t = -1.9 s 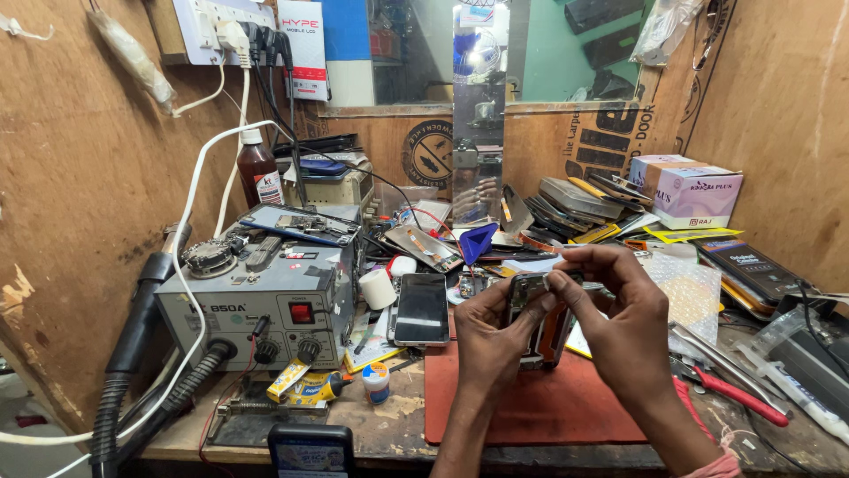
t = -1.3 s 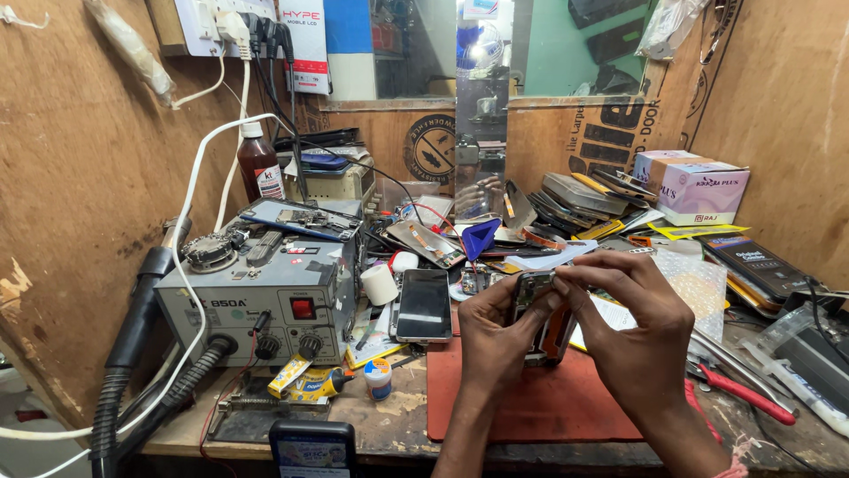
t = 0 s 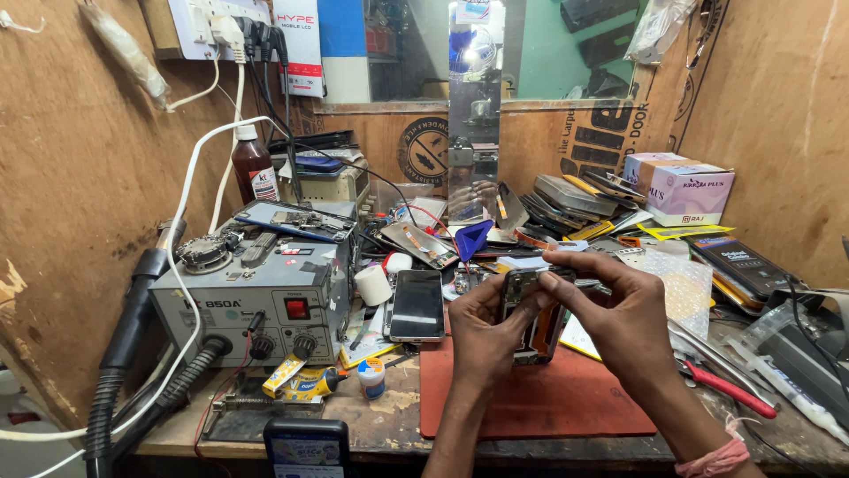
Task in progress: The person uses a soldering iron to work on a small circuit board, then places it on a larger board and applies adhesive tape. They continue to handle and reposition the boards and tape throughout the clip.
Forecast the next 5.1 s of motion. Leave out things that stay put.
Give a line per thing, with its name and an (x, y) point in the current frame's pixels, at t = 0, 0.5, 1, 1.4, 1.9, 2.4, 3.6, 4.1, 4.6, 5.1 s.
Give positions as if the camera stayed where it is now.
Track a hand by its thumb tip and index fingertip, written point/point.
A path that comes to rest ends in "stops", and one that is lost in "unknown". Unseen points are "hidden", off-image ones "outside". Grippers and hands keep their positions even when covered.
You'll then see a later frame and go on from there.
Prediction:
opened smartphone with exposed circuit board: (535, 316) (534, 312) (539, 317) (539, 317) (538, 315) (533, 315) (541, 292) (542, 296) (541, 301) (539, 304)
left hand: (543, 295)/(536, 271) (542, 297)/(532, 273) (547, 299)/(542, 277) (545, 301)/(541, 277) (543, 297)/(541, 276) (541, 297)/(537, 277) (534, 292)/(520, 264) (533, 299)/(542, 281) (536, 299)/(495, 256) (536, 293)/(517, 276)
right hand: (549, 283)/(548, 257) (548, 293)/(544, 251) (552, 283)/(546, 271) (551, 287)/(548, 272) (550, 285)/(553, 253) (551, 283)/(553, 254) (542, 304)/(556, 283) (543, 302)/(553, 283) (540, 304)/(555, 295) (538, 307)/(553, 296)

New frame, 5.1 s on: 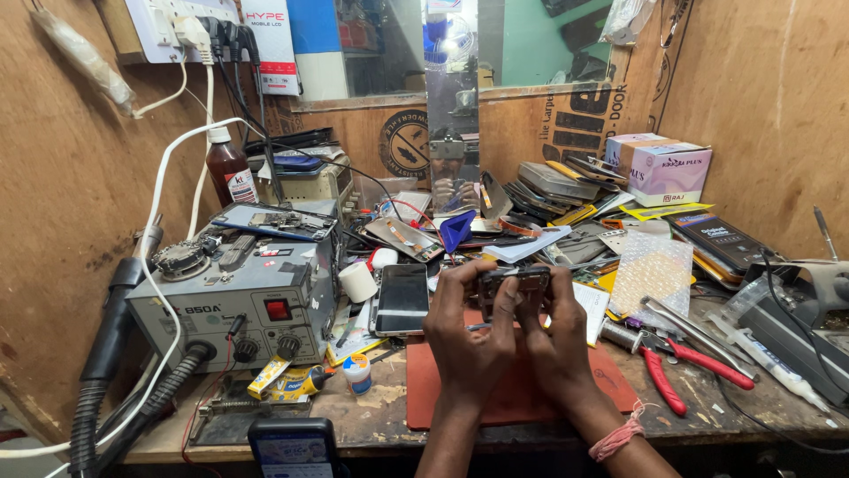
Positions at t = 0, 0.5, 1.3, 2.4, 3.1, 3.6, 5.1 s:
opened smartphone with exposed circuit board: (515, 292) (523, 305) (518, 304) (514, 297) (488, 345) (504, 359) (509, 358)
left hand: (509, 281)/(489, 266) (491, 273)/(490, 260) (481, 270)/(490, 268) (491, 268)/(484, 263) (384, 293)/(388, 282) (432, 283)/(432, 277) (495, 386)/(494, 367)
right hand: (516, 295)/(530, 283) (528, 292)/(538, 262) (521, 294)/(533, 262) (488, 320)/(537, 246) (489, 371)/(471, 315) (519, 330)/(507, 308) (499, 365)/(501, 324)

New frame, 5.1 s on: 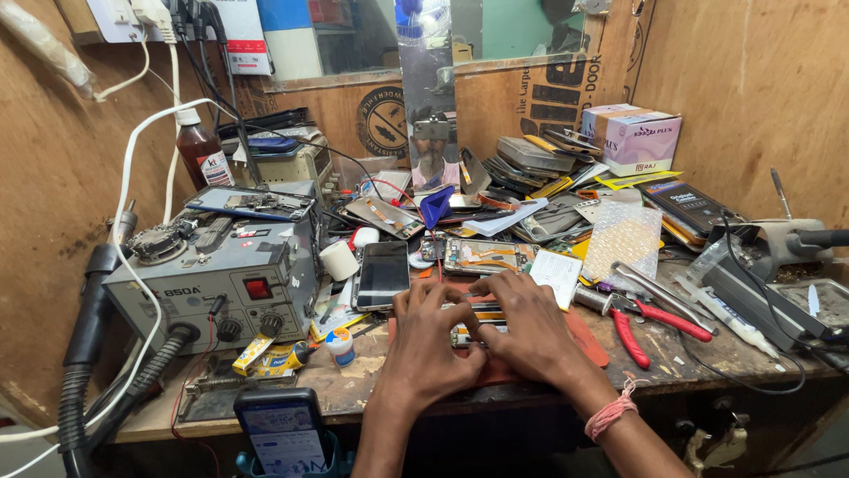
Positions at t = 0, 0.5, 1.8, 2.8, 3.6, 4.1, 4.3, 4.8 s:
opened smartphone with exposed circuit board: (486, 323) (486, 316) (508, 265) (511, 267) (507, 275) stops
left hand: (472, 348)/(471, 332) (473, 332)/(468, 312) (464, 298)/(484, 269) (461, 306)/(484, 272) (478, 309)/(497, 278) (478, 309)/(497, 282) stops
right hand: (476, 329)/(478, 292) (483, 337)/(473, 295) (524, 273)/(537, 224) (522, 271)/(527, 229) (537, 274)/(523, 238) stops

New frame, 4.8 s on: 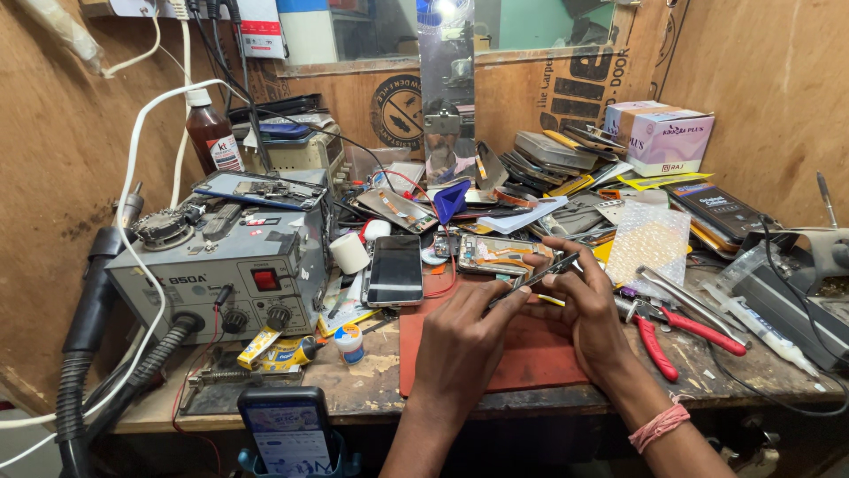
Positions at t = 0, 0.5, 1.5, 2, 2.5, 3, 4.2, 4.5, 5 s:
opened smartphone with exposed circuit board: (535, 280) (533, 279) (537, 277) (530, 281) (538, 278) (534, 279) (484, 270) (480, 283) (475, 284)
left hand: (500, 318)/(524, 288) (500, 318)/(520, 289) (502, 315)/(516, 292) (508, 304)/(500, 282) (509, 307)/(506, 292) (512, 313)/(513, 303) (478, 273)/(472, 265) (471, 268)/(470, 264) (458, 262)/(461, 255)
right hand: (555, 279)/(547, 241) (554, 272)/(548, 250) (539, 284)/(544, 241) (540, 284)/(545, 240) (533, 294)/(548, 235) (540, 294)/(547, 239) (501, 299)/(491, 287) (501, 308)/(491, 296) (499, 313)/(489, 297)

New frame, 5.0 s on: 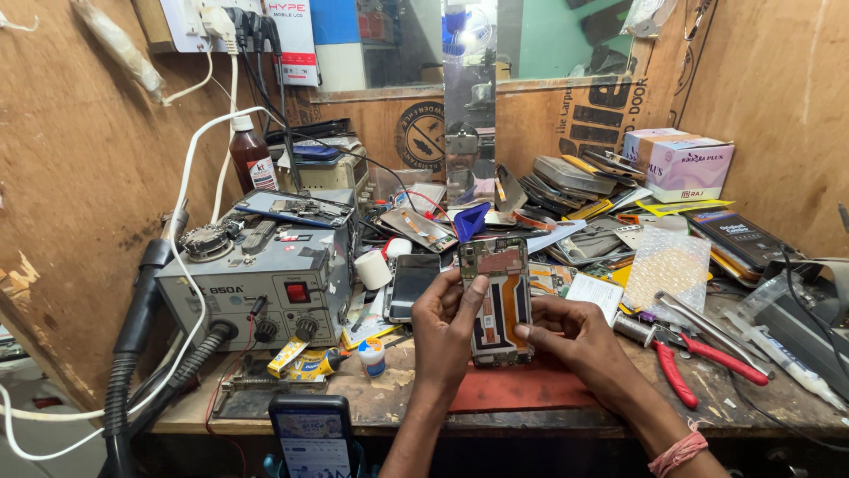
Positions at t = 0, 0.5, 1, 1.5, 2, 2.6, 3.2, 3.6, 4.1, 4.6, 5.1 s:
opened smartphone with exposed circuit board: (497, 301) (499, 299) (493, 305) (508, 303) (513, 353) (521, 357) stops
white phone battery with yellow edge: (593, 297) (593, 297) (593, 297) (593, 297) (593, 297) (593, 304) (584, 300) (588, 301) (591, 292) (581, 284) (536, 319)
left hand: (481, 280)/(483, 274) (477, 287)/(482, 291) (459, 280)/(466, 275) (450, 271)/(447, 263) (439, 276)/(437, 272) (490, 321)/(488, 311) (476, 322)/(480, 309) (465, 325)/(474, 307) (467, 326)/(473, 310) (478, 325)/(477, 313) (490, 316)/(487, 308)
right hand: (519, 331)/(509, 316) (535, 311)/(526, 296) (531, 316)/(522, 299) (517, 348)/(524, 278) (535, 384)/(508, 325) (597, 307)/(605, 283) (549, 315)/(620, 285) (556, 317)/(620, 282) (571, 309)/(601, 300) (606, 285)/(602, 260) (556, 306)/(545, 284)

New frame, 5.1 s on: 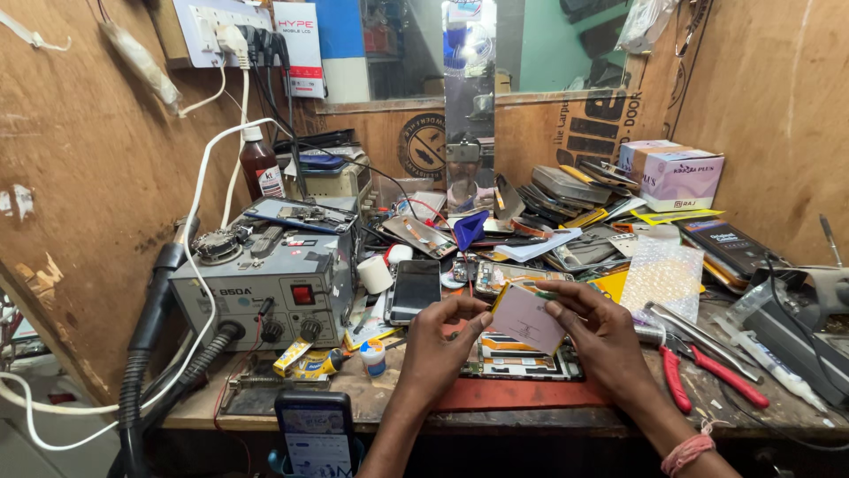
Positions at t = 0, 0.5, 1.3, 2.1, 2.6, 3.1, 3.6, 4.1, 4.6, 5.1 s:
opened smartphone with exposed circuit board: (517, 361) (517, 361) (517, 361) (519, 351) (519, 353) (512, 352) (516, 343) (527, 332) stops
white phone battery with yellow edge: (529, 319) (553, 289) (509, 340) (522, 347) (526, 352) (520, 351) (529, 343) (542, 332) stops
left hand: (486, 317)/(483, 310) (474, 318)/(474, 304) (485, 324)/(486, 309) (505, 370)/(504, 320) (512, 373)/(500, 321) (506, 383)/(496, 301) (503, 372)/(485, 276) (501, 326)/(499, 294) stops
right hand: (551, 308)/(540, 287) (567, 300)/(563, 280) (533, 349)/(515, 334) (574, 322)/(551, 312) (544, 334)/(534, 318) (525, 365)/(514, 324) (530, 357)/(533, 307) (544, 337)/(554, 301) (545, 339)/(554, 306) (545, 340)/(554, 308)

